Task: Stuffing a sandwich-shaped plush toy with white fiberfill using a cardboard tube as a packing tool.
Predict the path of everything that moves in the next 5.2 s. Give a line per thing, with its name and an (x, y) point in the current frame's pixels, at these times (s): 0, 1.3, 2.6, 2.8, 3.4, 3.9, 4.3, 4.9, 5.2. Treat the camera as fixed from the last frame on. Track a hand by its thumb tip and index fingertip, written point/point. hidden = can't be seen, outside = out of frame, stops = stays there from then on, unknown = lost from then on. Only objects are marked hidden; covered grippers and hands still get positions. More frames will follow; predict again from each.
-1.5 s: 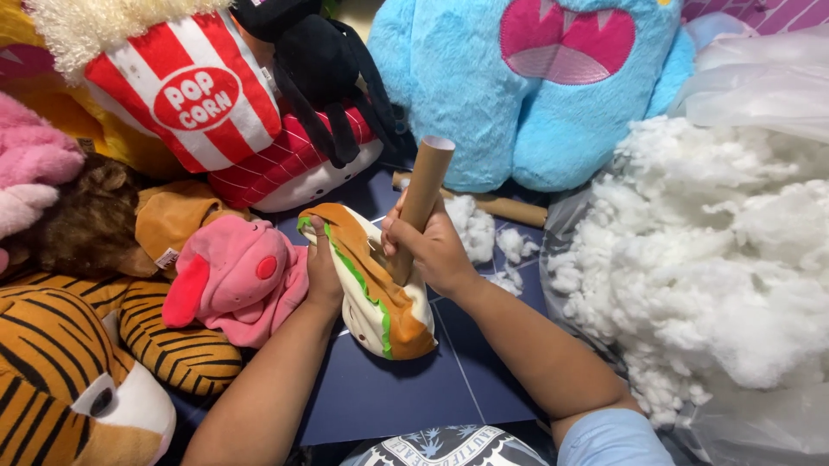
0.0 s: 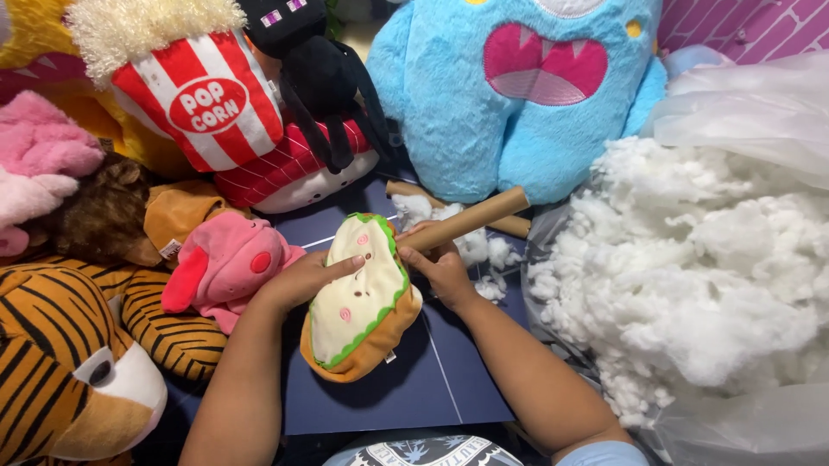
sandwich-shaped plush toy: (361, 300) (359, 308) (370, 267) (365, 281) (363, 287) (360, 291) stops
cardboard tube: (460, 223) (423, 240) (461, 222) (459, 222) (431, 233) (417, 237) (417, 240) (452, 236) (423, 234)
left hand: (373, 262)/(364, 274) (345, 237)/(328, 224) (400, 327)/(358, 249) (383, 357)/(361, 288) (399, 340)/(365, 289) (396, 343)/(369, 294) (390, 346)/(364, 292) (390, 342)/(358, 290) (391, 341)/(355, 289)
right hand: (399, 251)/(411, 230) (392, 265)/(388, 252) (437, 228)/(445, 221) (444, 223)/(447, 218) (407, 251)/(410, 245) (396, 264)/(394, 255) (391, 269)/(391, 260) (433, 243)/(429, 244) (396, 262)/(397, 260)

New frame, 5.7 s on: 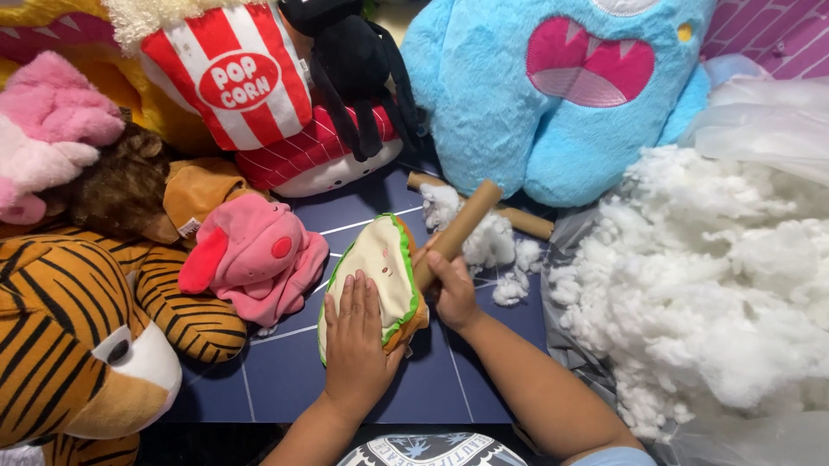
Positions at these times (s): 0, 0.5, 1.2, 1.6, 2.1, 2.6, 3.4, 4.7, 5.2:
cardboard tube: (455, 234) (490, 233) (452, 232) (438, 232) (465, 230) (508, 233) (439, 233) (433, 285) (433, 285)
clump of white fiberfill: (479, 237) (479, 237) (479, 237) (479, 237) (479, 237) (479, 237) (479, 237) (478, 216) (400, 247)
left hand: (408, 337)/(371, 283) (410, 333)/(372, 283) (405, 336)/(366, 281) (408, 338)/(367, 283) (408, 335)/(369, 282) (403, 325)/(360, 274) (353, 237)/(356, 228) (387, 287)/(406, 279) (372, 276)/(383, 278)
right hand: (431, 255)/(429, 249) (475, 234)/(468, 232) (421, 259)/(417, 254) (410, 265)/(406, 264) (435, 251)/(430, 247) (469, 249)/(469, 233) (425, 249)/(442, 208) (469, 239)/(487, 230) (410, 278)/(401, 261)

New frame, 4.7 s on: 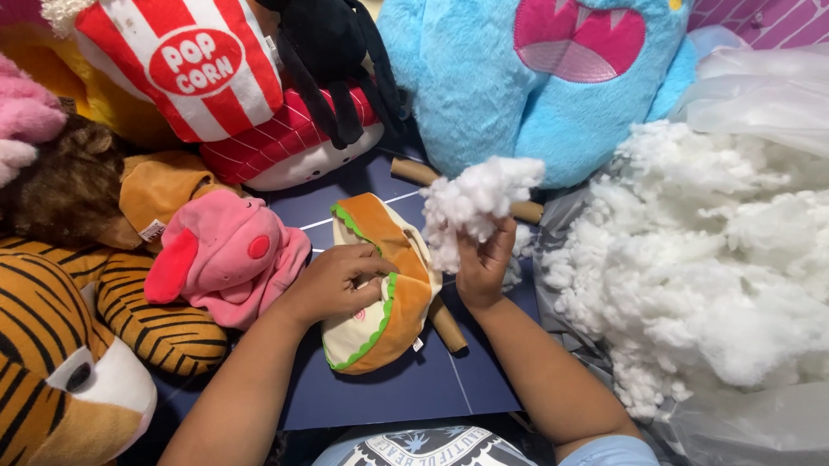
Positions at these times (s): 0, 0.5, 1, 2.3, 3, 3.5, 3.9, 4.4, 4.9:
sandwich-shaped plush toy: (378, 285) (370, 299) (367, 317) (374, 307) (377, 310) (376, 320) (376, 318) (375, 304) (372, 310)
cardboard tube: (424, 287) (424, 287) (424, 287) (513, 208) (490, 211) (445, 227) (476, 212) (480, 229) (452, 233)
clump of white fiberfill: (474, 207) (391, 242) (383, 246) (374, 188) (371, 219) (398, 233) (395, 255) (394, 233) (387, 234)
left hand: (378, 284)/(397, 274) (362, 274)/(373, 275) (363, 281)/(375, 275) (364, 273)/(364, 261) (374, 276)/(362, 265) (382, 283)/(374, 259) (382, 283)/(371, 263) (372, 293)/(354, 276) (376, 282)/(359, 266)
right hand: (460, 229)/(479, 219) (401, 273)/(390, 255) (389, 298)/(389, 274) (567, 195)/(553, 200) (515, 196)/(510, 193) (449, 215)/(446, 209) (515, 193)/(504, 194) (512, 216)/(505, 208) (458, 224)/(458, 216)

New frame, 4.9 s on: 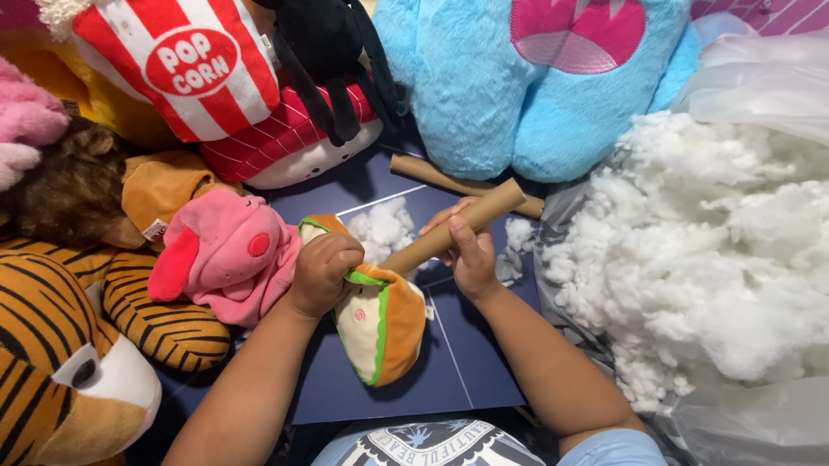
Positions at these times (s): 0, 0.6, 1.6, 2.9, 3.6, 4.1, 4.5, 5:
sandwich-shaped plush toy: (372, 307) (362, 309) (353, 321) (367, 259) (363, 266) (368, 267) (361, 262) (359, 258)
cardboard tube: (449, 229) (510, 218) (437, 249) (475, 279) (527, 222) (461, 235) (530, 245) (519, 215)
clump of white fiberfill: (386, 230) (379, 246) (393, 255) (424, 218) (423, 240) (442, 263) (433, 257) (394, 245)
left hand: (375, 278)/(359, 263) (350, 302)/(332, 295) (355, 315)/(339, 297) (361, 246)/(349, 225) (345, 254)/(346, 230) (346, 233)/(354, 230) (327, 224)/(335, 223) (330, 222)/(335, 221)
right hand: (456, 220)/(457, 211) (565, 214)/(552, 199) (444, 237)/(443, 228) (492, 294)/(493, 270) (592, 234)/(584, 212) (472, 233)/(475, 219) (580, 253)/(574, 221) (547, 206)/(535, 192)

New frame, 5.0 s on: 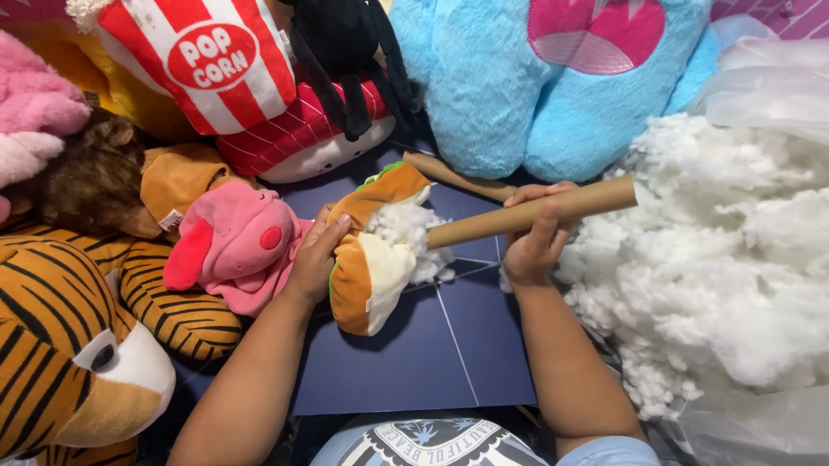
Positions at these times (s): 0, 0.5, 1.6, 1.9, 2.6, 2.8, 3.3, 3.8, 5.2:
sandwich-shaped plush toy: (372, 252) (383, 267) (379, 269) (375, 263) (376, 265) (376, 270) (371, 264) (371, 250) (366, 253)
cardboard tube: (532, 214) (472, 238) (455, 237) (567, 228) (531, 235) (458, 239) (482, 260) (506, 227) (514, 192)
clump of white fiberfill: (412, 238) (420, 259) (432, 284) (438, 277) (438, 277) (438, 277) (438, 277) (438, 277) (411, 227)
left hand: (344, 216)/(348, 215) (374, 234)/(381, 238) (354, 227)/(363, 230) (337, 214)/(347, 215) (336, 216)/(346, 218) (351, 217)/(359, 221) (322, 213)/(332, 211) (353, 230)/(353, 236) (349, 248)/(353, 219)
right hand: (561, 205)/(550, 190) (457, 242)/(465, 229) (450, 238)/(455, 225) (623, 237)/(607, 213) (586, 246)/(570, 219) (459, 241)/(462, 227) (488, 268)/(504, 246) (494, 188)/(494, 185) (522, 176)/(529, 175)

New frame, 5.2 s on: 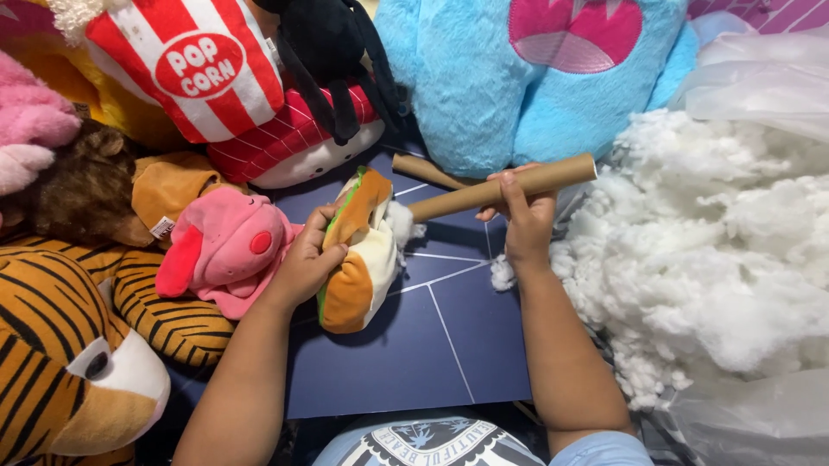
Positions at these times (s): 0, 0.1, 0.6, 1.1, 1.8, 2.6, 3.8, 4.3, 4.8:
cardboard tube: (501, 189) (503, 192) (462, 206) (473, 220) (494, 219) (432, 246) (504, 247) (492, 228) (520, 233)
clump of white fiberfill: (400, 225) (402, 234) (388, 256) (391, 261) (380, 244) hidden (387, 235) (372, 227) (400, 255)
left hand: (341, 249)/(344, 221) (344, 258)/(347, 233) (346, 234)/(348, 221) (327, 235)/(324, 223) (316, 227)/(310, 217) (344, 241)/(340, 235) (330, 231)/(328, 224) stops
right hand: (508, 173)/(515, 171) (514, 172)/(518, 173) (477, 198)/(481, 189) (498, 212)/(500, 204) (482, 204)/(484, 202) (411, 250)/(423, 237) (509, 244)/(515, 232) (494, 223)/(497, 211) (515, 218)/(522, 212)

